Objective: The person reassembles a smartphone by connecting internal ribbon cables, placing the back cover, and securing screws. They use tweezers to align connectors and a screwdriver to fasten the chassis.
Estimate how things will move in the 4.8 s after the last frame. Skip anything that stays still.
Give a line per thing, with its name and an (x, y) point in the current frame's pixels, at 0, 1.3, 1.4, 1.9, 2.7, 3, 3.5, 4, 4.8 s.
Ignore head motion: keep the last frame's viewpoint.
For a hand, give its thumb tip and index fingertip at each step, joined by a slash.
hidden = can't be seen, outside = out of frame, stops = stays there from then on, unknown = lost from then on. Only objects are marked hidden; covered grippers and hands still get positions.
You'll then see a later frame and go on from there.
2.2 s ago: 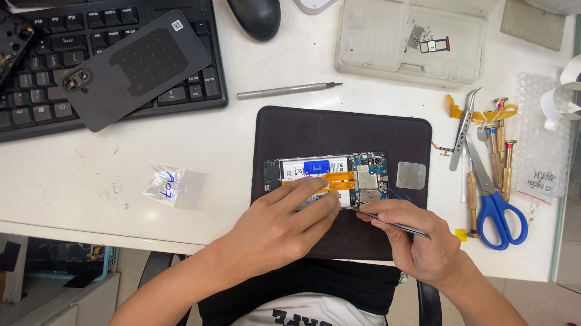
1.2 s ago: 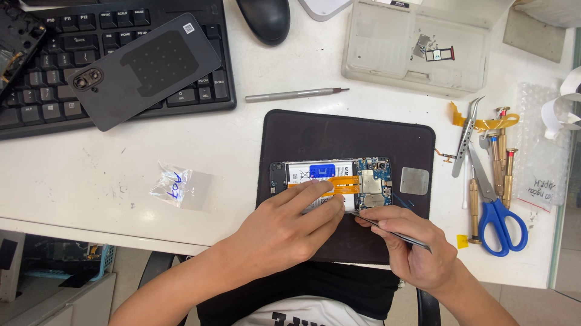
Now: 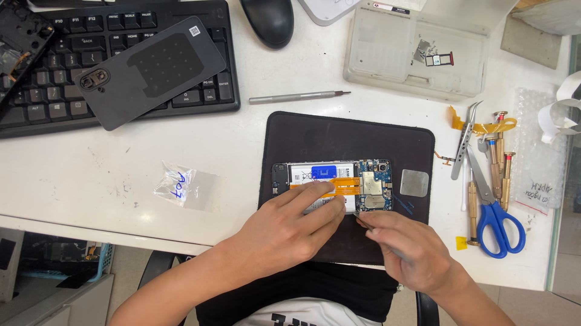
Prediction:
opened smartphone body: (332, 187) (354, 204) (364, 220) (344, 226) (380, 224) (374, 217) (368, 217) (371, 214) (373, 201)
metal tweezers: (390, 243) (459, 195) (466, 203) (447, 180) stops
left hand: (326, 227)/(336, 212) (379, 242)/(320, 186) (392, 274)/(337, 211) (302, 267)/(319, 242) (359, 236)/(358, 228) (358, 230)/(356, 220) (358, 229)/(354, 218) (357, 229)/(356, 217) (358, 220)/(357, 206)
right hand: (373, 232)/(379, 226) (447, 202)/(467, 196) (445, 214)/(477, 201) (340, 263)/(361, 218) (386, 243)/(402, 238) (381, 233)/(392, 229) (380, 231)/(388, 228) (380, 228)/(386, 224) (378, 229)/(383, 213)

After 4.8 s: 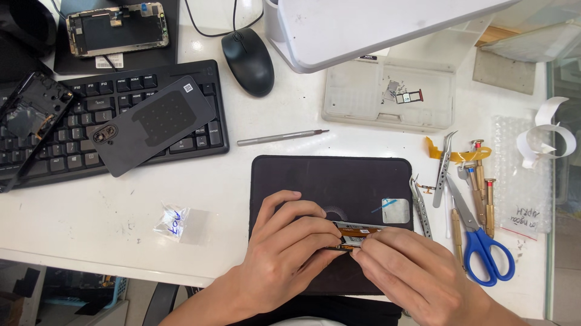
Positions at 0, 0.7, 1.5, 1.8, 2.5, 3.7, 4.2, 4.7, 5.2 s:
opened smartphone body: (351, 235) (350, 240) (346, 252) (348, 254) (346, 256) (344, 254) (355, 252) (360, 226) (359, 227)
left hand: (340, 254)/(336, 240) (340, 254)/(335, 243) (341, 261)/(335, 253) (343, 263)/(339, 255) (340, 265)/(335, 256) (337, 263)/(334, 256) (338, 259)/(330, 249) (336, 220)/(328, 210) (335, 216)/(330, 208)
right hand: (359, 261)/(360, 247) (360, 254)/(366, 247) (359, 260)/(364, 259) (359, 262)/(365, 261) (361, 261)/(362, 262) (359, 259)/(361, 259) (394, 264)/(397, 240) (410, 227)/(404, 207) (410, 228)/(403, 208)

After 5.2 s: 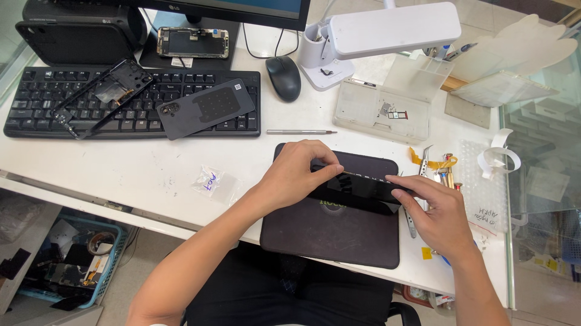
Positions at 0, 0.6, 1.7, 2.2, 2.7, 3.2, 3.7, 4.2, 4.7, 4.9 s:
opened smartphone body: (356, 189) (353, 194) (336, 209) (341, 199) (339, 210) (334, 215) (320, 216) (312, 212) (312, 202) (315, 196)
black phone midframe: (103, 99) (103, 99) (123, 105) (306, 199) (341, 205) (338, 199) (327, 206) (317, 209) (315, 203) (319, 196)
left hand: (339, 169)/(335, 169) (338, 181)/(333, 180) (142, 123)/(110, 80) (289, 231)/(292, 159) (303, 228)/(303, 166) (332, 268)/(307, 218) (320, 268)/(301, 195) (305, 266)/(306, 202) (267, 234)/(305, 185) (282, 218)/(291, 172)
right hand: (393, 194)/(389, 179) (394, 200)/(391, 185) (364, 245)/(354, 196) (343, 261)/(363, 184) (352, 240)/(367, 187) (337, 238)/(367, 187) (313, 238)/(353, 202) (349, 243)/(343, 187) (343, 234)/(334, 180) (347, 225)/(338, 176)

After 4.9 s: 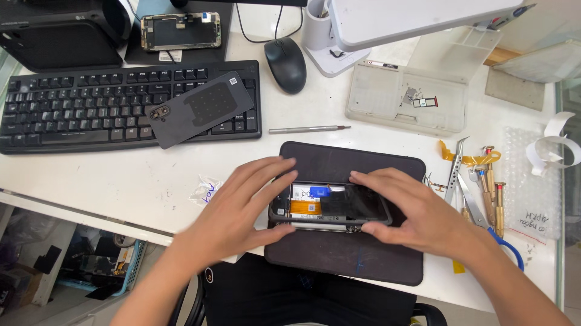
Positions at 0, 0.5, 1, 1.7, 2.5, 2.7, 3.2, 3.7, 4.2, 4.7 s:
opened smartphone body: (325, 206) (343, 215) (343, 211) (343, 211) (339, 211) (340, 211) (331, 208) (330, 213) (327, 257) (331, 248)
black phone midframe: (330, 204) (334, 195) (333, 195) (332, 196) (332, 195) (331, 195) (332, 206) (333, 213) (330, 257) (334, 253)
left hand: (290, 231)/(295, 181) (338, 211)/(344, 197) (332, 206)/(340, 198) (332, 207)/(340, 201) (336, 210)/(338, 200) (333, 213)/(340, 199) (317, 277)/(329, 248) (307, 252)/(314, 196) (294, 266)/(312, 241) (296, 263)/(316, 225)
right hand: (364, 234)/(353, 176) (372, 193)/(355, 170) (370, 191)/(357, 168) (369, 193)/(357, 170) (368, 193)/(356, 169) (368, 194)/(356, 170) (365, 240)/(357, 183) (358, 251)/(351, 198) (373, 292)/(355, 242) (375, 273)/(358, 240)

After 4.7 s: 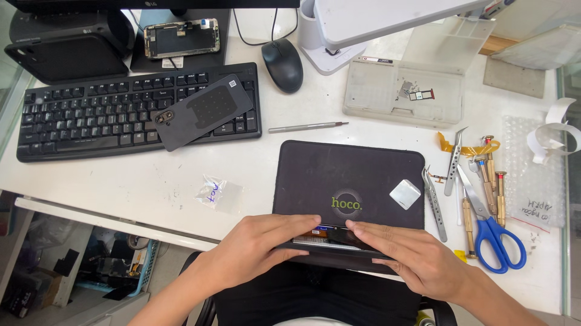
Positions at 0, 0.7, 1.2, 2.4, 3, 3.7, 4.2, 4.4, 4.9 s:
opened smartphone body: (330, 239) (342, 229) (346, 250) (348, 213) (340, 216) (362, 226) (325, 228) (346, 237) (349, 233)
black phone midframe: (334, 245) (346, 233) (346, 253) (348, 213) (340, 214) (358, 224) (323, 218) (347, 230) (348, 225)
left hand: (296, 254)/(316, 216) (307, 230)/(319, 212) (325, 257)/(343, 235) (332, 227)/(342, 206) (316, 228)/(316, 200) (326, 230)/(312, 186) (283, 191)/(346, 183) (304, 186)/(373, 211) (311, 196)/(360, 192)
right hand: (375, 264)/(357, 231) (399, 243)/(378, 214) (368, 285)/(372, 243) (360, 226)/(355, 210) (367, 224)/(365, 209) (398, 229)/(405, 214) (325, 293)/(375, 204) (329, 287)/(387, 213) (327, 270)/(394, 217)

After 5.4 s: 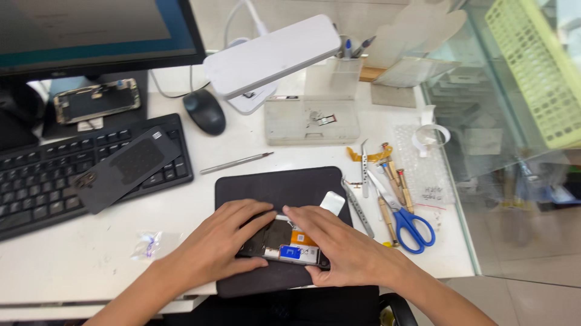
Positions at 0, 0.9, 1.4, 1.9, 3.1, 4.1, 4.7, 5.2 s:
opened smartphone body: (286, 241) (300, 233) (300, 229) (304, 231) stops
black phone midframe: (282, 240) (296, 233) (297, 229) (300, 231) stops
brass precision screwdriver: (387, 218) (387, 212) (383, 140) (372, 112) (351, 105) (336, 103) (334, 105) (353, 103)
left hand: (262, 267)/(273, 213) (286, 270)/(277, 212) (279, 264)/(274, 209) (282, 267)/(271, 213) stops
right hand: (310, 274)/(287, 207) (384, 221)/(396, 223) (390, 157)/(396, 149) (374, 119)/(369, 115) (355, 111)/(356, 105) (345, 118)/(331, 116) (343, 120)/(330, 115) (361, 110)/(348, 104)

